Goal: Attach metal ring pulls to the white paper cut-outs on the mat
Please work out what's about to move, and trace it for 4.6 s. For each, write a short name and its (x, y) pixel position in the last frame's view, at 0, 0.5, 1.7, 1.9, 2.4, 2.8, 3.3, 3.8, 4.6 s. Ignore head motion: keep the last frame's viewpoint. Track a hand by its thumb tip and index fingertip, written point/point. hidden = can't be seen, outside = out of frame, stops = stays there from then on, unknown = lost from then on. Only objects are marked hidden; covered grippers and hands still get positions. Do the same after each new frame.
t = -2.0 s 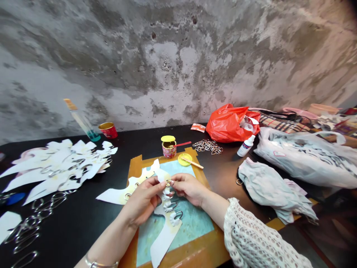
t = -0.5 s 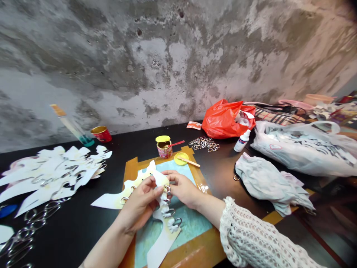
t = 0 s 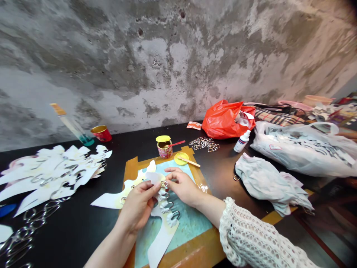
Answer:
white paper cut-out with metal rings: (165, 214) (167, 212) (165, 208) (165, 209) (163, 208) (163, 208) (163, 209) (161, 216) (163, 218)
left hand: (164, 184)/(160, 185) (162, 181)/(160, 181) (161, 182)/(158, 183) (160, 182)/(159, 183) (160, 182)/(159, 182) (161, 183)/(160, 181) (162, 183)/(159, 187) (160, 191)/(159, 187) (164, 190)/(160, 193)
right hand: (164, 183)/(165, 186) (164, 182)/(165, 185) (163, 183)/(163, 186) (162, 186)/(161, 189) (165, 188)/(163, 188) (168, 186)/(163, 187) (160, 184)/(166, 185) (156, 193)/(158, 192) (165, 181)/(166, 184)

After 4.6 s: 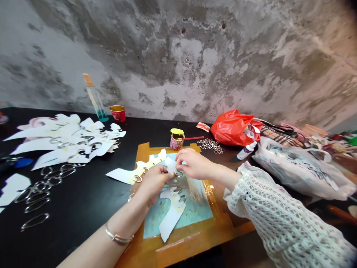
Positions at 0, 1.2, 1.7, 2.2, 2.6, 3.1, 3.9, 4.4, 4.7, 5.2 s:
left hand: (178, 174)/(173, 176) (178, 171)/(175, 172) (179, 172)/(174, 173) (177, 172)/(172, 173) (178, 173)/(173, 175) (178, 172)/(172, 175) (174, 170)/(173, 171) (176, 166)/(176, 170) (182, 171)/(170, 176) (181, 176)/(181, 173)
right hand: (178, 167)/(179, 170) (183, 160)/(184, 159) (181, 173)/(180, 174) (177, 173)/(179, 176) (180, 169)/(181, 173) (179, 167)/(181, 170) (178, 168)/(181, 171) (183, 165)/(186, 169) (184, 171)/(187, 174) (182, 175)/(183, 171)

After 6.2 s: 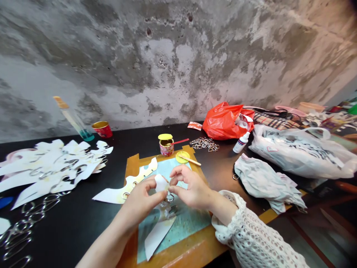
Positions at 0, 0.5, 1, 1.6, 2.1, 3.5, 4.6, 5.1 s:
white paper cut-out with metal rings: (163, 211) (163, 210) (164, 208) (180, 209) (182, 209) (151, 210) (141, 205) (150, 198)
left hand: (168, 190)/(167, 196) (166, 181)/(164, 185) (166, 180)/(164, 182) (163, 189)/(163, 182) (162, 208)/(155, 207) (138, 199)/(137, 207) (141, 202)/(130, 211) (140, 197)/(139, 203)
right hand: (169, 189)/(170, 178) (169, 180)/(169, 181) (169, 181)/(169, 182) (173, 191)/(174, 190) (162, 203)/(164, 202) (144, 196)/(142, 198) (146, 205)/(143, 204) (148, 200)/(151, 191)

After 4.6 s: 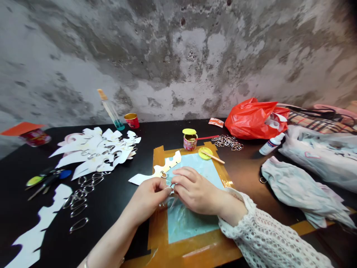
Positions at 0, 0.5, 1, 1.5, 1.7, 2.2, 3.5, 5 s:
white paper cut-out with metal rings: (172, 191) (181, 186) (175, 183) (173, 181) (173, 183) (174, 184) (180, 174) (187, 188)
left hand: (172, 189)/(163, 195) (172, 184)/(170, 189) (172, 184)/(173, 187) (171, 181)/(171, 184) (171, 178)/(170, 183) (169, 179)/(168, 183) (171, 179)/(169, 183) (184, 188)/(185, 191)
right hand: (177, 192)/(174, 191) (180, 188)/(182, 180) (175, 183)/(176, 187) (175, 182)/(175, 186) (177, 182)/(176, 186) (176, 180)/(176, 181) (177, 178)/(178, 183) (193, 183)/(193, 186)

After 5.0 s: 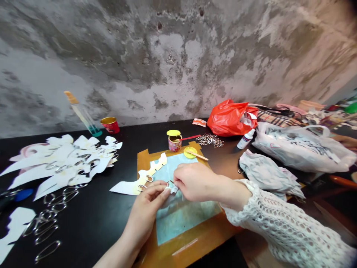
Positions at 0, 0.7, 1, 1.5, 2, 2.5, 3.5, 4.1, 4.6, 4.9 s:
white paper cut-out with metal rings: (173, 189) (198, 214) (217, 202) (186, 193) (188, 196) (193, 202) (214, 201) (216, 196) stops
left hand: (170, 189)/(171, 193) (182, 262)/(194, 205) (168, 204)/(185, 192) (174, 199)/(181, 200) (183, 213)/(187, 209) (185, 225)/(195, 214) (217, 205)/(215, 203) (219, 200)/(215, 204) (217, 199)/(214, 202) (217, 199)/(214, 203)
right hand: (178, 183)/(179, 186) (207, 211)/(209, 215) (224, 191)/(227, 197) (206, 218)/(215, 222) (204, 219)/(207, 222) (209, 235)/(212, 230) (228, 204)/(225, 201) (223, 201)/(225, 206) (226, 201)/(226, 207) (226, 199)/(226, 207)

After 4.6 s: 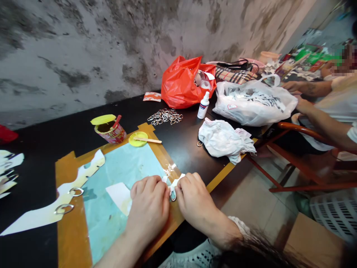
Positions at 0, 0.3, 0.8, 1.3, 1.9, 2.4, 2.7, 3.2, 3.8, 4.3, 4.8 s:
white paper cut-out with metal rings: (168, 185) (168, 184) (167, 184) (167, 185) (166, 183) (167, 181) (167, 181) (167, 181) (161, 188) (157, 190) (154, 189)
left hand: (168, 189)/(167, 193) (168, 190)/(167, 194) (167, 189)/(165, 196) (167, 190)/(164, 197) (163, 190)/(173, 192) (164, 190)/(171, 190) (165, 189)/(170, 189) (163, 189)/(170, 187) (149, 202)/(162, 195) (144, 210)/(167, 197) (154, 209)/(167, 198)
right hand: (179, 186)/(180, 193) (180, 185)/(180, 193) (180, 186)/(181, 192) (180, 186)/(181, 192) (181, 185)/(182, 189) (184, 192)/(175, 187) (181, 195)/(173, 190) (172, 193)/(176, 194) (172, 191)/(176, 191) (171, 191)/(177, 192) (182, 187)/(178, 188)

